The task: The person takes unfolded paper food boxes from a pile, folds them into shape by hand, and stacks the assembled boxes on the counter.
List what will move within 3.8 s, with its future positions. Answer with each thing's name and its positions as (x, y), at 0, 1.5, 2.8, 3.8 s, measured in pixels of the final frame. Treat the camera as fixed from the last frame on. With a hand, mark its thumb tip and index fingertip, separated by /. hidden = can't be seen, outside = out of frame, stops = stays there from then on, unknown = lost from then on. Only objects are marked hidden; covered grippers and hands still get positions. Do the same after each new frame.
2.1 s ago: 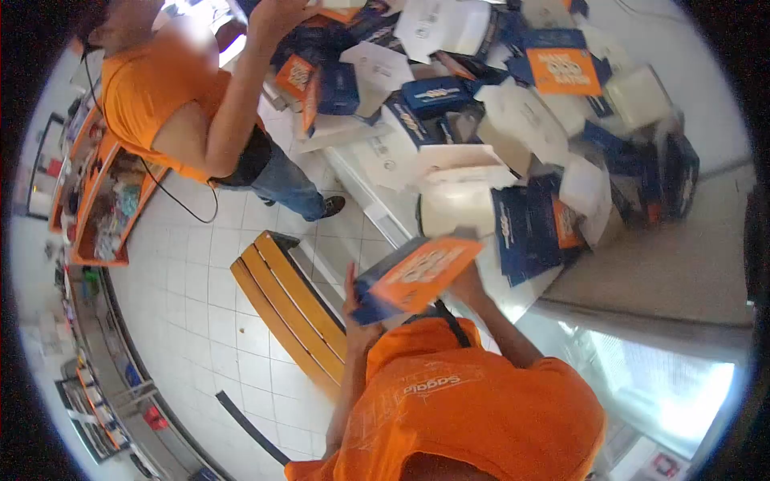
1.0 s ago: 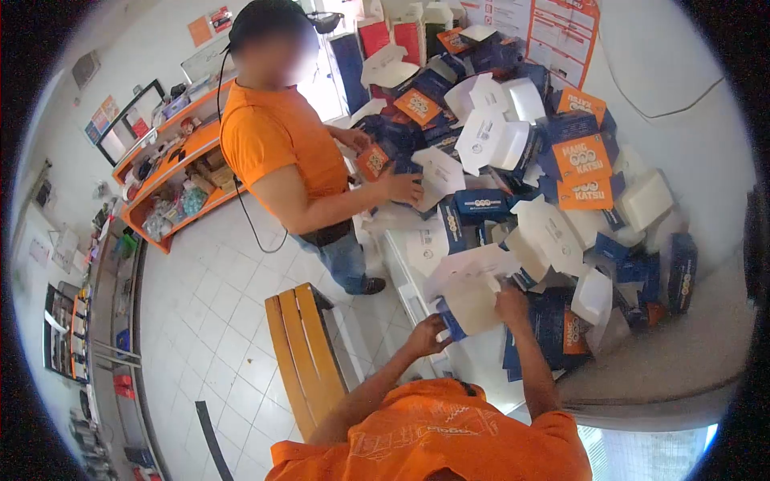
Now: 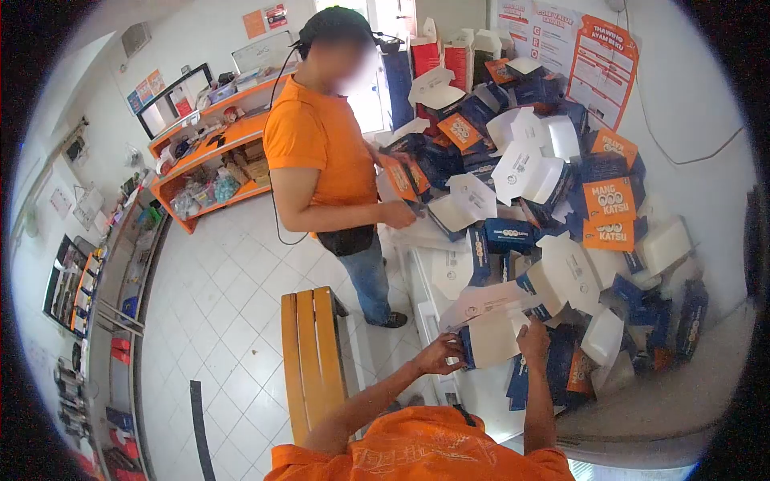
navy and orange paper food box: (563, 277) (563, 277) (560, 280) (477, 317)
left hand: (464, 367)/(462, 361) (463, 375)/(455, 338) (458, 325)/(449, 319) (462, 370)/(462, 363)
right hand: (525, 327)/(533, 318) (460, 352)/(464, 346) (553, 310)/(555, 314) (511, 325)/(515, 317)

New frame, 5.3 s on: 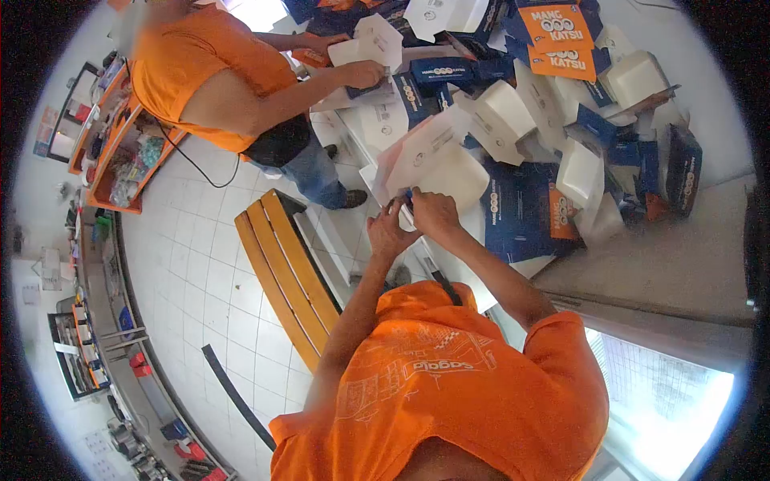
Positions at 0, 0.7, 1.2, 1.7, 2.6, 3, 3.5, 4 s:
navy and orange paper food box: (499, 118) (499, 118) (499, 118) (499, 118) (510, 130) (434, 207) (445, 158) (444, 167)
left hand: (422, 232)/(404, 198) (433, 219)/(409, 199) (397, 176)/(392, 175) (400, 179)/(393, 176) (412, 226)/(415, 213) (423, 231)/(424, 217) (429, 236)/(429, 230) (435, 234)/(426, 227)
right hand: (418, 209)/(420, 200) (461, 155)/(469, 151) (465, 161)/(466, 169) (465, 162)/(466, 167) (526, 146)/(528, 131) (461, 172)/(464, 157) (477, 164)/(481, 153) (481, 170)/(488, 154)

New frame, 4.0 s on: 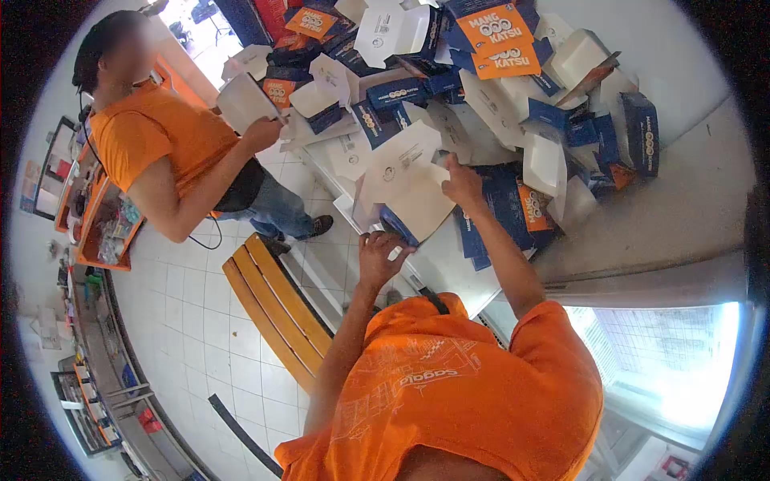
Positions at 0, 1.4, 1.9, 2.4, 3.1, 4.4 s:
navy and orange paper food box: (409, 184) (407, 189) (405, 188) (403, 188) (404, 190) (403, 204)
navy and orange paper food box: hidden (433, 128) (433, 128) (433, 128) (433, 128) (506, 219)
left hand: (411, 249)/(401, 244) (401, 249)/(373, 220) (372, 204)/(369, 208) (370, 196)/(364, 198) (371, 198)/(367, 201) (390, 261)/(391, 254)
right hand: (446, 181)/(450, 164) (391, 238)/(395, 228) (437, 171)/(441, 180) (437, 180)/(441, 184) (449, 176)/(444, 188) (492, 226)/(498, 220)

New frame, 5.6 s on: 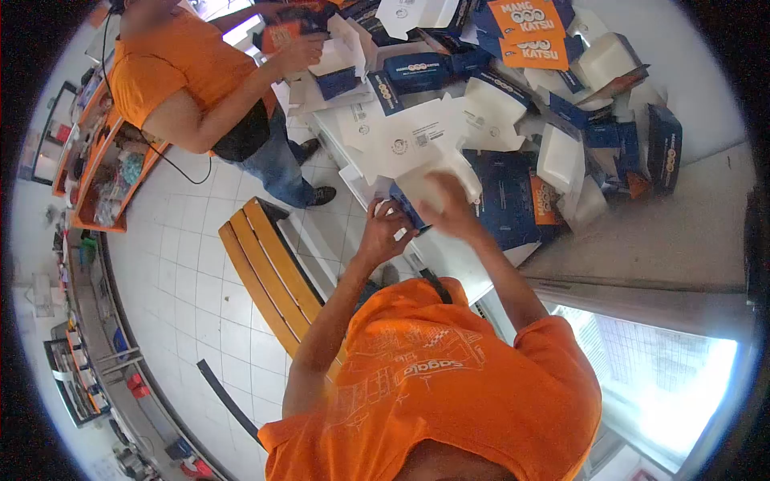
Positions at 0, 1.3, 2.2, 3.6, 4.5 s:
left hand: (414, 235)/(409, 231) (417, 237)/(391, 204) (418, 235)/(393, 202) (392, 173)/(375, 163) (383, 218)/(376, 210)
right hand: (423, 205)/(426, 177) (409, 213)/(408, 197) (401, 214)/(405, 205) (442, 167)/(452, 160) (491, 104)/(500, 83)

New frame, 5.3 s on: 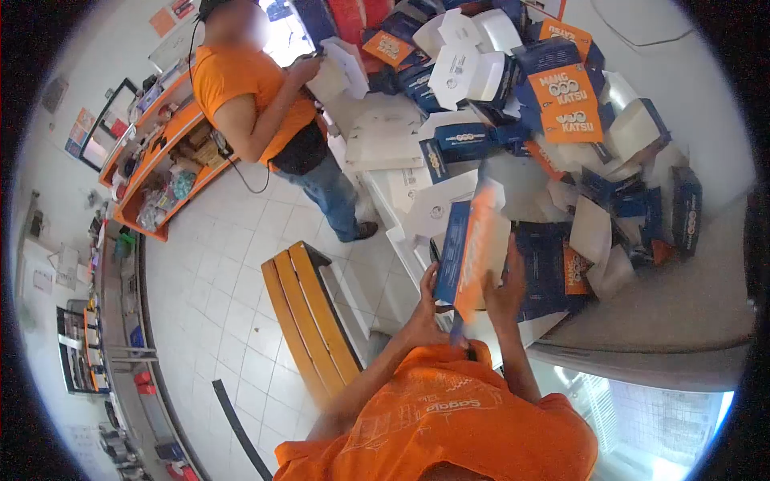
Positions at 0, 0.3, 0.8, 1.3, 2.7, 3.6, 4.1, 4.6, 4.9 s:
navy and orange paper food box: (472, 253) (454, 266) (487, 255) (480, 185) (456, 223) (459, 228) (457, 230) (460, 220) (462, 220)
left hand: (464, 338)/(431, 261) (449, 311)/(430, 271) (426, 291)/(427, 266) (442, 286)/(446, 276) (452, 290)/(448, 287) (450, 287)/(431, 252) (448, 286)/(430, 256) (431, 228)/(425, 227) (428, 224)/(424, 223)
right hand: (491, 270)/(509, 241) (497, 273)/(515, 246) (512, 238)/(517, 230) (512, 203)/(517, 188) (459, 289)/(461, 280) (443, 268)/(445, 256) (430, 264)/(438, 262) (494, 216)/(496, 225) (496, 218)/(496, 222)

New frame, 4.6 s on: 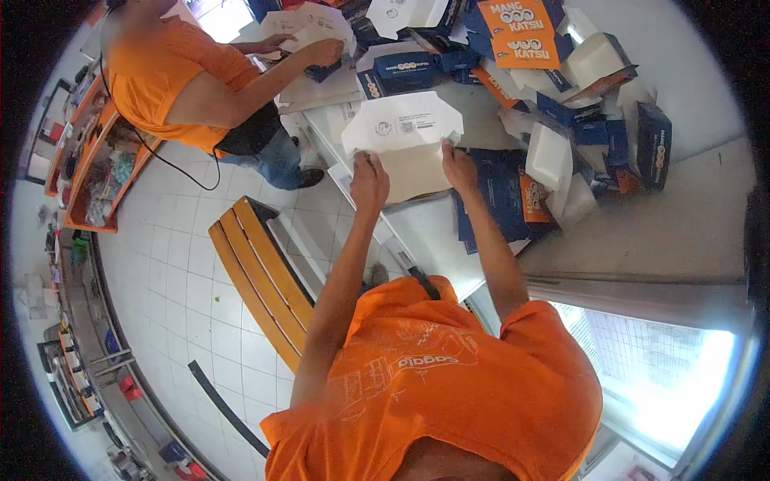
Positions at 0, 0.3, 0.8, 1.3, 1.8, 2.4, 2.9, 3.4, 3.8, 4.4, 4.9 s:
navy and orange paper food box: (549, 158) (549, 158) (549, 158) (547, 157) (475, 148) (410, 164) (412, 165) (408, 165) (404, 155) (401, 159) (389, 155)
left hand: (374, 157)/(367, 157) (371, 154)/(366, 153) (374, 159)/(370, 157) (397, 216)/(382, 196) (395, 218)/(397, 214) (395, 218)/(393, 212) (403, 227)/(393, 221) (403, 226)/(392, 215) (401, 224)/(377, 193) (401, 229)/(377, 193) (389, 215)/(359, 184)
right hand: (442, 142)/(445, 152) (444, 143)/(446, 149) (464, 147)/(469, 145) (537, 176)/(535, 181) (484, 159)/(488, 150) (450, 164)/(453, 152) (454, 162)/(457, 140) (409, 231)/(415, 216) (387, 198)/(391, 190) (382, 204)/(389, 201) (430, 149)/(442, 144)

